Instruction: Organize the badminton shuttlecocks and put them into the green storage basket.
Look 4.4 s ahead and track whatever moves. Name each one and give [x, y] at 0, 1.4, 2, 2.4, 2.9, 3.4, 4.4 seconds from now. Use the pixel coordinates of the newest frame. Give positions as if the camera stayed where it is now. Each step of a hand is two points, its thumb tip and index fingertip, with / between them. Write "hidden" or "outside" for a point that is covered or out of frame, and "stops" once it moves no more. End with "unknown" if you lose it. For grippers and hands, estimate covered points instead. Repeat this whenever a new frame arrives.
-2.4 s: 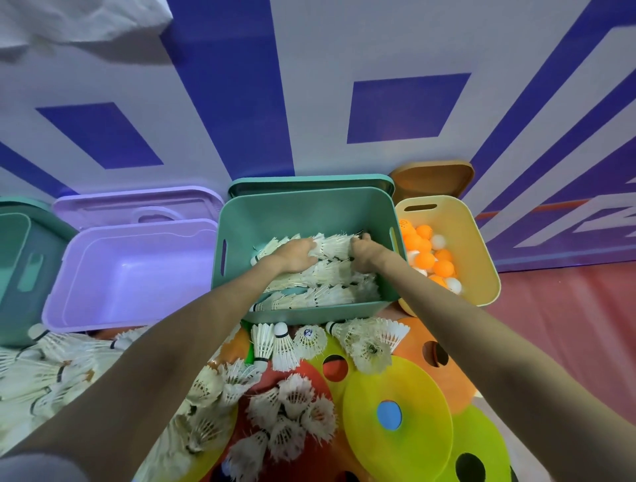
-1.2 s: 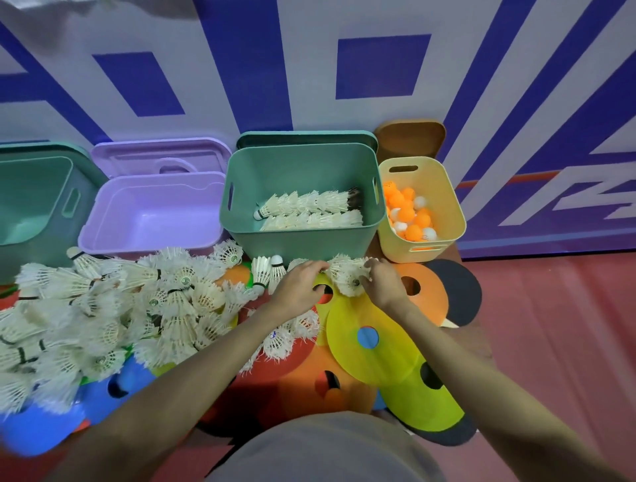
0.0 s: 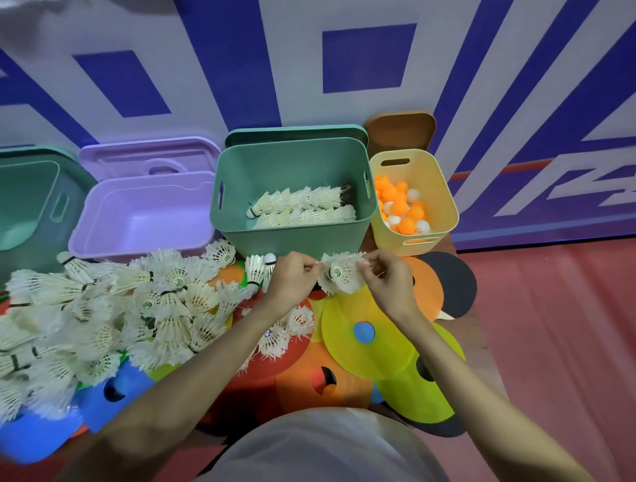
stack of white shuttlecocks: [341, 272] [316, 271] [309, 272] [310, 270] [296, 258] [286, 267] [260, 280]
white shuttlecock: hidden [360, 262] [353, 235] [325, 255] hidden hidden hidden
white shuttlecock: hidden hidden [340, 263] [342, 263] [345, 264] [346, 259] [275, 268]
left hand: [323, 262]/[313, 278] [325, 287]/[304, 257] [317, 286]/[295, 259] [319, 285]/[300, 252] [301, 276]/[281, 247] [292, 285]/[270, 255] [254, 310]/[229, 283]
right hand: [360, 261]/[360, 265] [372, 269]/[364, 247] [369, 244]/[368, 245] [334, 268]/[331, 268] [354, 270]/[361, 261] [350, 257]/[349, 253] [300, 285]/[293, 266]

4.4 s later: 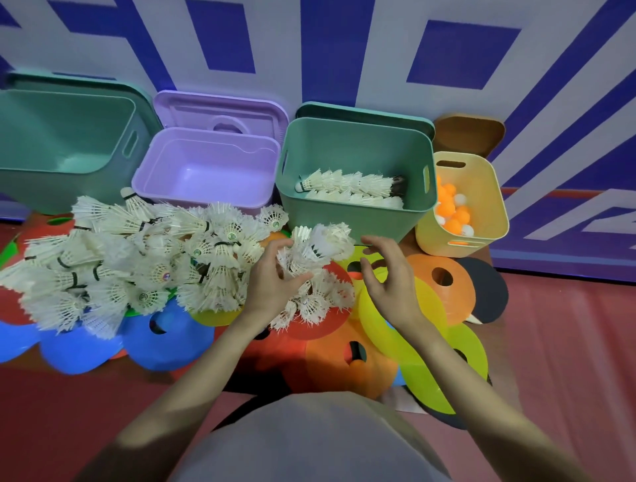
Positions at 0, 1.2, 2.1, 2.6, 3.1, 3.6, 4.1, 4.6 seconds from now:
stack of white shuttlecocks: [313, 249] [291, 234] [320, 169] [346, 163] [342, 165] [343, 164] [333, 165] [333, 165]
white shuttlecock: hidden [351, 213] [351, 155] hidden hidden hidden hidden hidden
left hand: [312, 274]/[294, 244] [284, 257]/[269, 227] [304, 194]/[297, 163] [326, 173]/[325, 151] [321, 166]/[325, 150] [320, 163]/[320, 144] [287, 176]/[294, 162] [262, 258]/[247, 230]
right hand: [363, 258]/[360, 239] [363, 223]/[360, 224] [362, 162]/[361, 162] [376, 162]/[376, 159] [365, 172]/[365, 168] [359, 177]/[369, 170] [336, 185]/[337, 166] [283, 264]/[287, 245]

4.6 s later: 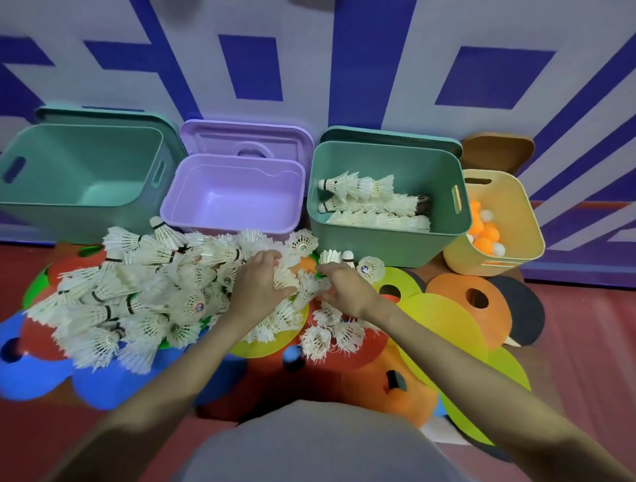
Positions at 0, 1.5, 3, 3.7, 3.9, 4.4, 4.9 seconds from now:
stack of white shuttlecocks: [283, 278] [299, 282] [249, 292] [233, 280] [235, 279] [240, 276] [282, 271]
white shuttlecock: hidden hidden [286, 261] [239, 260] [241, 260] [247, 259] hidden
white shuttlecock: hidden hidden hidden [279, 285] [282, 285] [296, 251] [296, 254]
left hand: [296, 287]/[279, 258] [303, 302]/[287, 259] [264, 306]/[237, 274] [246, 299]/[217, 273] [247, 298]/[219, 272] [252, 296]/[226, 269] [290, 294]/[267, 261]
right hand: [318, 292]/[320, 271] [316, 292]/[309, 289] [296, 279]/[298, 280] [290, 289]/[287, 272] [286, 300]/[281, 283] [311, 253]/[310, 255] [309, 270]/[304, 266]

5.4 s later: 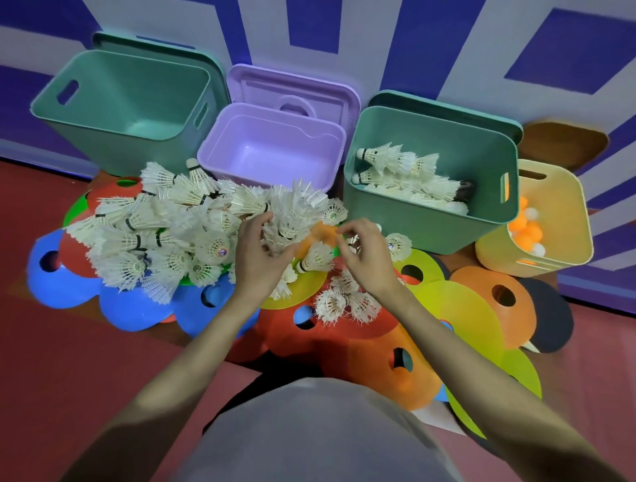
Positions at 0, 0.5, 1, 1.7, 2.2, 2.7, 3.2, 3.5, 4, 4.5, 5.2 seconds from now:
stack of white shuttlecocks: [292, 216] [290, 214] [359, 192] [426, 161] [402, 181] [404, 183] [393, 181] stops
stack of frayed shuttlecocks: [331, 305] [331, 305] [331, 305] [331, 305] [331, 305] [331, 305] [331, 305] [331, 305] [332, 304] [330, 276] [343, 275]
white shuttlecock: [317, 257] [321, 263] [450, 173] [445, 164] hidden hidden hidden hidden hidden hidden hidden
frayed white shuttlecock: hidden hidden [391, 291] [391, 291] [391, 291] [391, 291] [391, 291] [391, 291] [387, 293] [404, 256] [353, 262]
left hand: [302, 240]/[275, 214] [294, 239]/[272, 208] [343, 216]/[340, 175] [406, 170]/[412, 138] [369, 180]/[382, 165] [377, 178]/[384, 158] [380, 192]/[387, 179] [355, 278]/[356, 262] [339, 323]/[332, 288] [340, 286]/[332, 256] [352, 291]/[344, 237]
right hand: [337, 236]/[338, 233] [329, 251]/[330, 258] [479, 181]/[475, 183] [470, 155]/[470, 155] [433, 180]/[433, 175] [431, 186]/[436, 180] [417, 207]/[414, 194] [396, 282]/[398, 273] [399, 304]/[400, 312] [411, 273]/[413, 271] [362, 281]/[353, 272]

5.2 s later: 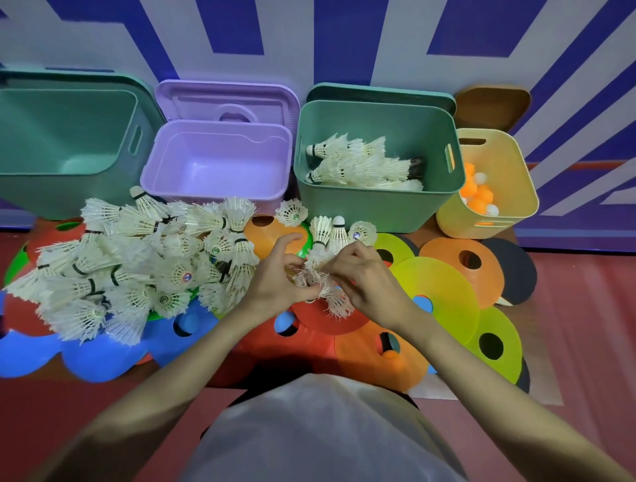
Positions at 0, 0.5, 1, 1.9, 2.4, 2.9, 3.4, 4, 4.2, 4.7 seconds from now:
stack of frayed shuttlecocks: [312, 273] [323, 264] [314, 257] [307, 259] [320, 262] [299, 254] [303, 253] [346, 242] [345, 248] [403, 158]
frayed white shuttlecock: [340, 303] [340, 303] [340, 303] [361, 237] [328, 253] hidden hidden hidden hidden hidden
frayed white shuttlecock: [327, 278] [327, 278] [327, 278] [327, 278] [327, 278] [329, 286] [340, 279] [366, 232] hidden hidden
left hand: [324, 286]/[306, 235] [332, 292]/[322, 240] [321, 279]/[306, 237] [306, 276]/[300, 238] [315, 283]/[309, 241] [299, 280]/[284, 243] [300, 279]/[287, 241] [321, 269]/[324, 230] [319, 273]/[330, 234] [374, 187]/[382, 143]
right hand: [331, 275]/[320, 268] [342, 260]/[337, 254] [351, 265]/[349, 242] [383, 230]/[380, 237] [348, 251]/[345, 256] [327, 291]/[327, 264] [352, 272]/[351, 278] [384, 229]/[380, 230] [376, 239]/[369, 241] [454, 156]/[444, 149]

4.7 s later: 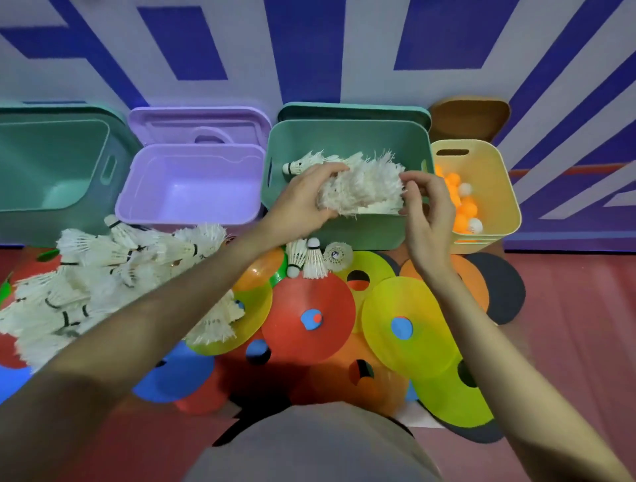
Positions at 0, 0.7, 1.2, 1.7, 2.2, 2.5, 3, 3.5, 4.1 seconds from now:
stack of frayed shuttlecocks: [362, 186] [396, 142] [388, 152] [385, 159] [378, 165] stops
white shuttlecock: [337, 255] [337, 255] [337, 255] [337, 255] [337, 255] [337, 255] [337, 254] [346, 250] [339, 241]
left hand: [336, 214]/[342, 169] [382, 168]/[390, 140] [366, 165]/[378, 144] [363, 163]/[377, 142] [339, 164]/[345, 147] [311, 188]/[316, 180] [286, 276]/[298, 257] [303, 258]/[286, 246] [291, 270]/[279, 241]
right hand: [410, 185]/[401, 177] [416, 143]/[414, 149] [413, 164]/[407, 155] [397, 175]/[396, 165] [372, 186]/[380, 168] [345, 221]/[339, 209] [340, 256]/[354, 251] [362, 247]/[362, 250] [357, 234]/[356, 244]

